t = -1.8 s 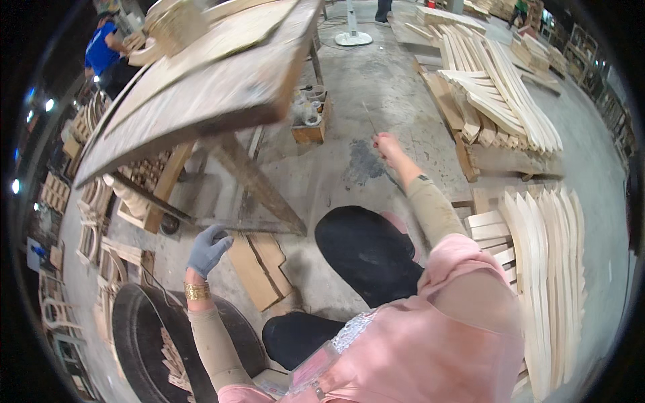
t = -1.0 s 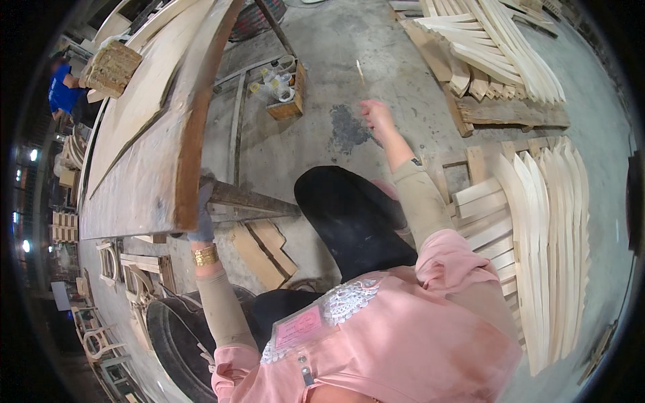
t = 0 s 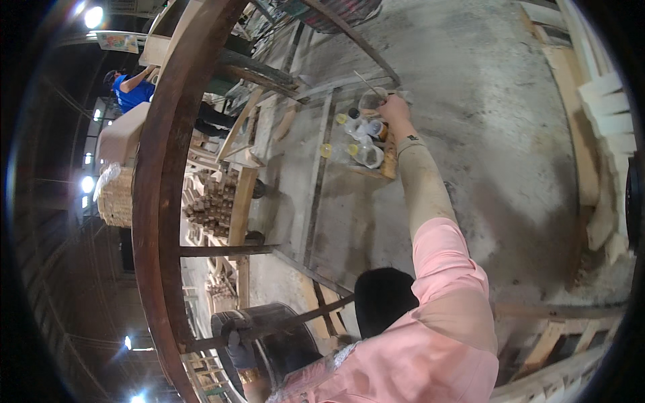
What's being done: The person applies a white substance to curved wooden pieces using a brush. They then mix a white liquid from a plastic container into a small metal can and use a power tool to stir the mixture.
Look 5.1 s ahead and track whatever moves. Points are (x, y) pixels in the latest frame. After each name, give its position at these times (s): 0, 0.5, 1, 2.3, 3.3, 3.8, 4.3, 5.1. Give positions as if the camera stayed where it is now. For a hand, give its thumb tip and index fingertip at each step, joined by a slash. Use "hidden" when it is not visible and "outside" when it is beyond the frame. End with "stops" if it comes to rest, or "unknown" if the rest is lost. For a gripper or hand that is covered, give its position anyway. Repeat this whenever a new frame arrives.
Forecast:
small white metal can on a square wooden base: hidden hidden hidden (331, 358) (353, 343) (352, 344) (357, 345) (314, 322)
thin wooden stirring stick: (371, 86) (348, 92) hidden (304, 305) hidden hidden (369, 306) (369, 306)
flat orange wooden spatula: hidden hidden (388, 70) (306, 309) (337, 293) (342, 302) (350, 311) (341, 317)
left hand: (237, 331)/(238, 320) (236, 339)/(232, 321) (244, 327)/(241, 317) (334, 375)/(335, 373) (345, 336)/(336, 336) (344, 339)/(336, 340) (348, 342)/(343, 341) (304, 328)/(301, 324)
right hand: (380, 103)/(386, 101) (364, 94)/(366, 95) (387, 80)/(393, 80) (313, 311)/(310, 308) (347, 301)/(352, 302) (358, 312)/(347, 302) (360, 324)/(358, 313) (349, 325)/(348, 314)

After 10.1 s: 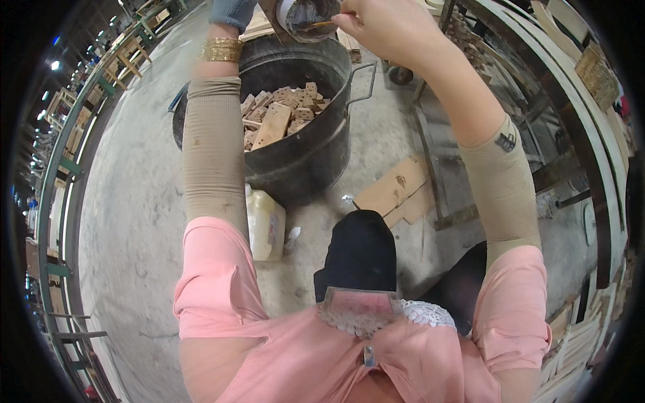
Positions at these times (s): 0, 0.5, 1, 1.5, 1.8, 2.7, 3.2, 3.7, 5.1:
small white metal can on a square wooden base: (304, 16) (308, 14) (317, 10) (318, 9) (323, 9) (323, 4) outside (346, 17) (376, 189)
flat orange wooden spatula: (324, 23) (334, 8) (339, 12) (336, 16) (347, 14) (358, 12) (356, 32) (365, 65) (400, 207)
left hand: outside outside outside outside outside outside outside outside (363, 180)/(360, 177)
right hand: (343, 13)/(358, 18) outside/(368, 6) (358, 6)/(373, 13) (368, 2)/(376, 8) (369, 12)/(382, 19) (379, 17)/(389, 20) (381, 43)/(371, 50) (377, 69)/(366, 76) (393, 227)/(399, 213)

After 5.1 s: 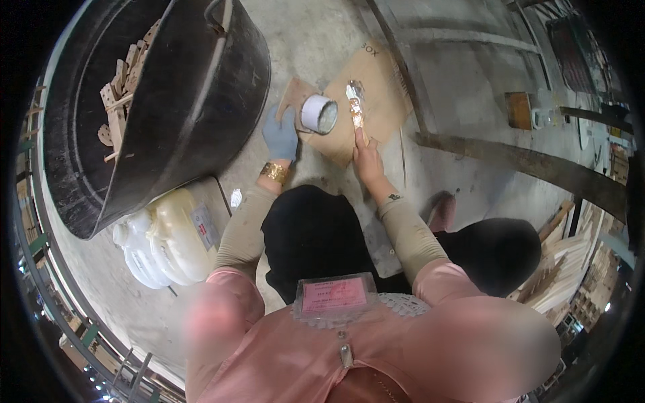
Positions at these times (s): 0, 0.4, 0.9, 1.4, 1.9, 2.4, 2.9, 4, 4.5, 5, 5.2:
small white metal can on a square wooden base: (315, 112) (303, 111) (304, 109) (307, 106) (311, 107) (315, 108) (323, 108) hidden outside outside outside
flat orange wooden spatula: (358, 118) (359, 122) (367, 133) (327, 115) (327, 118) (375, 100) (401, 133) (567, 159) hidden hidden hidden
left hand: (290, 106)/(286, 101) (273, 107)/(271, 105) (270, 109)/(268, 109) (278, 97)/(275, 94) (281, 95)/(278, 92) (287, 96)/(281, 96) (299, 94)/(286, 91) unknown
right hand: (354, 148)/(359, 127) (366, 147)/(363, 133) (372, 160)/(374, 146) (339, 124)/(335, 117) (341, 122)/(339, 121) (380, 114)/(382, 105) (404, 144)/(407, 141) (567, 166)/(565, 165) (575, 131)/(570, 126) (571, 234)/(561, 236) (440, 174)/(438, 182)

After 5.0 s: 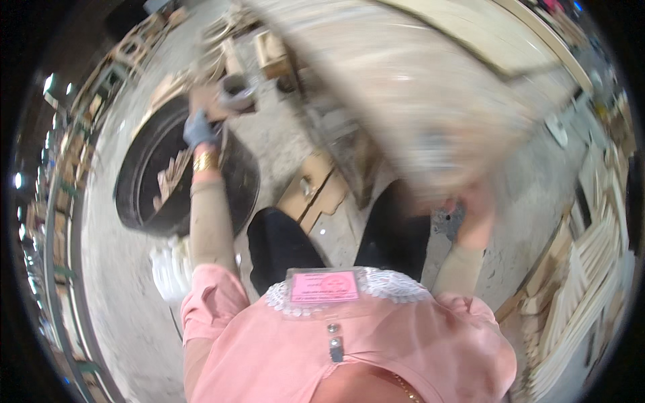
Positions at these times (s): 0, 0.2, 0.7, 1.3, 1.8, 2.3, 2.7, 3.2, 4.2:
small white metal can on a square wooden base: (233, 94) (243, 89) (193, 134) (200, 141) (190, 159) (146, 342) (127, 329) (167, 286) (184, 271)
thin wooden stirring stick: hidden hidden (365, 216) (371, 185) (285, 170) (242, 183) (191, 228) (196, 292) (168, 244)
left hand: (216, 119)/(207, 113) (199, 102)/(201, 103) (162, 159)/(158, 156) (161, 159)/(163, 153) (153, 198)/(161, 192) (144, 368)/(146, 367) (125, 350)/(128, 350) (158, 299)/(160, 298) (175, 278)/(175, 276)
right hand: (444, 175)/(441, 186) (344, 200)/(347, 207) (362, 234)/(368, 229) (370, 197)/(374, 200) (286, 198)/(285, 193) (232, 180)/(244, 190) (181, 247)/(196, 253) (182, 296)/(189, 300) (159, 255)/(170, 246)

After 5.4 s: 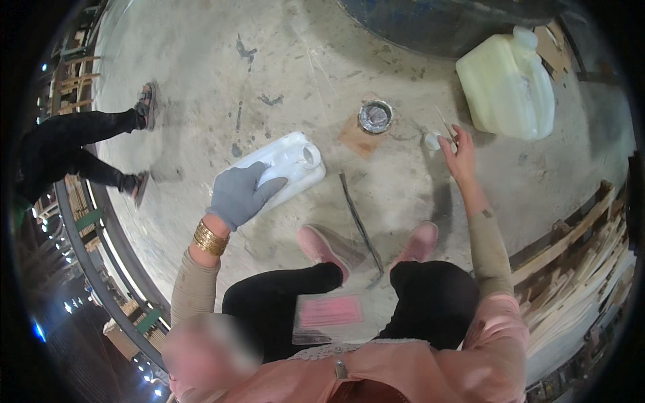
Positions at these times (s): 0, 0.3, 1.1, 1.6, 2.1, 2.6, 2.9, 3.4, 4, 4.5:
thin wooden stirring stick: (446, 126) (401, 133) (379, 134) (388, 125) (391, 127) (397, 122) (396, 122) (406, 116) stops
white plastic jug: (281, 171) (299, 165) (309, 161) (320, 153) (331, 142) (332, 137) (335, 135) stops
white plastic jug cap: (432, 141) (415, 132) stops
left hand: (283, 182)/(265, 177) (309, 159)/(287, 153) (332, 131)/(306, 124) (351, 125)/(322, 113) (368, 111)/(339, 100) (370, 103)/(342, 93) (371, 106)/(346, 94) stops
right hand: (439, 139)/(449, 128) (395, 151)/(397, 152) (390, 149)/(393, 138) (395, 150)/(392, 146) (402, 148)/(400, 139) (406, 144)/(403, 133) (405, 144)/(400, 136) (415, 141)/(411, 137) (412, 141)/(406, 139) (410, 138)/(407, 128)

